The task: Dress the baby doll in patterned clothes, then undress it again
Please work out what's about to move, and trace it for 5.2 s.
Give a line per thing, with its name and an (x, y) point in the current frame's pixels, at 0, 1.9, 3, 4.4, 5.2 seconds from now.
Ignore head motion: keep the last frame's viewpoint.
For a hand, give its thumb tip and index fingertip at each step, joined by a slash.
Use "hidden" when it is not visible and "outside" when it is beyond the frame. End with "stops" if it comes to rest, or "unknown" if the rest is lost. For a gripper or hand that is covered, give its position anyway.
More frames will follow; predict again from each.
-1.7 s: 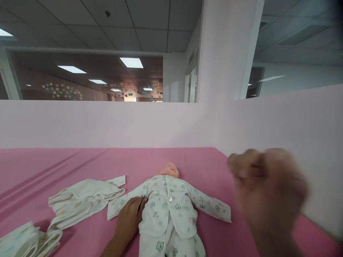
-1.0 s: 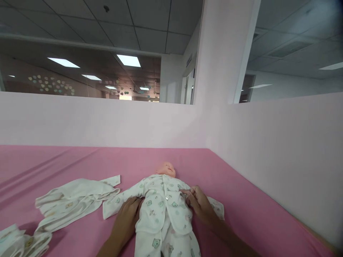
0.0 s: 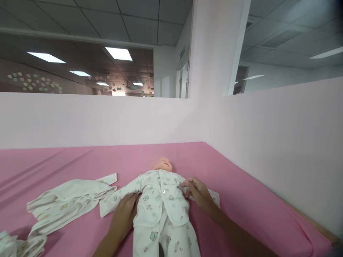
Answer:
white patterned baby shirt: (161, 197) (161, 197) (161, 197) (160, 172) (160, 172)
left hand: (139, 202)/(143, 200) (147, 177)/(149, 181) (154, 180)/(152, 173) stops
right hand: (187, 180)/(185, 186) (180, 171)/(181, 174) unknown

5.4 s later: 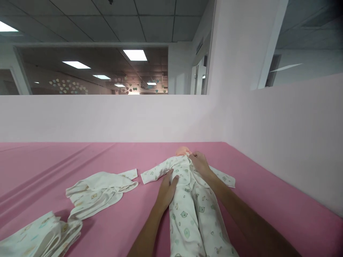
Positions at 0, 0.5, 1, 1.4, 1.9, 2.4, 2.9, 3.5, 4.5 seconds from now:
white patterned baby shirt: (185, 171) (185, 170) (185, 170) (185, 170) (186, 170) (189, 167) (194, 171) (179, 172) (165, 181)
left hand: (177, 176)/(174, 170) (177, 175)/(174, 169) (177, 175)/(174, 169) (177, 175)/(173, 169) (177, 175)/(173, 169) (177, 176)/(173, 170) (177, 173)/(175, 169) (169, 157)/(169, 159) (158, 173)/(160, 169)
right hand: (192, 157)/(192, 159) (190, 170)/(191, 168) (191, 167)/(193, 167) (195, 168)/(194, 169) (192, 167)/(196, 165) (199, 157)/(203, 158) (231, 174)/(231, 175) (190, 164)/(187, 162) (172, 175)/(163, 167)

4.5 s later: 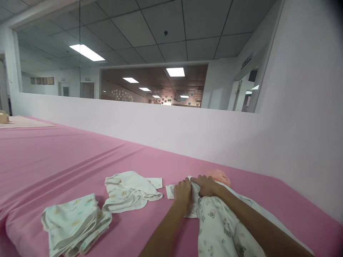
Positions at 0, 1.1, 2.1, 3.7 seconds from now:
baby doll: (215, 198) (223, 198) (251, 206) (236, 204)
white patterned baby shirt: (192, 201) (192, 202) (258, 217) (282, 242)
left hand: (186, 189)/(188, 184) (176, 178)/(179, 181) (250, 198)/(247, 197) (279, 220)/(266, 202)
right hand: (202, 197)/(191, 183) (203, 188)/(197, 176) (307, 237)/(307, 244) (309, 240)/(311, 249)

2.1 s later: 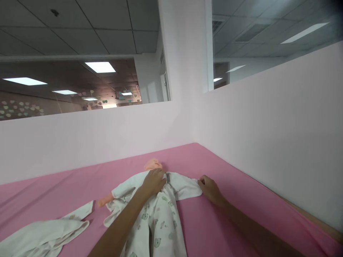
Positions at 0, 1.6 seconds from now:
white patterned baby shirt: (178, 186) (192, 194)
left hand: (166, 178)/(166, 178) (186, 181)/(180, 172)

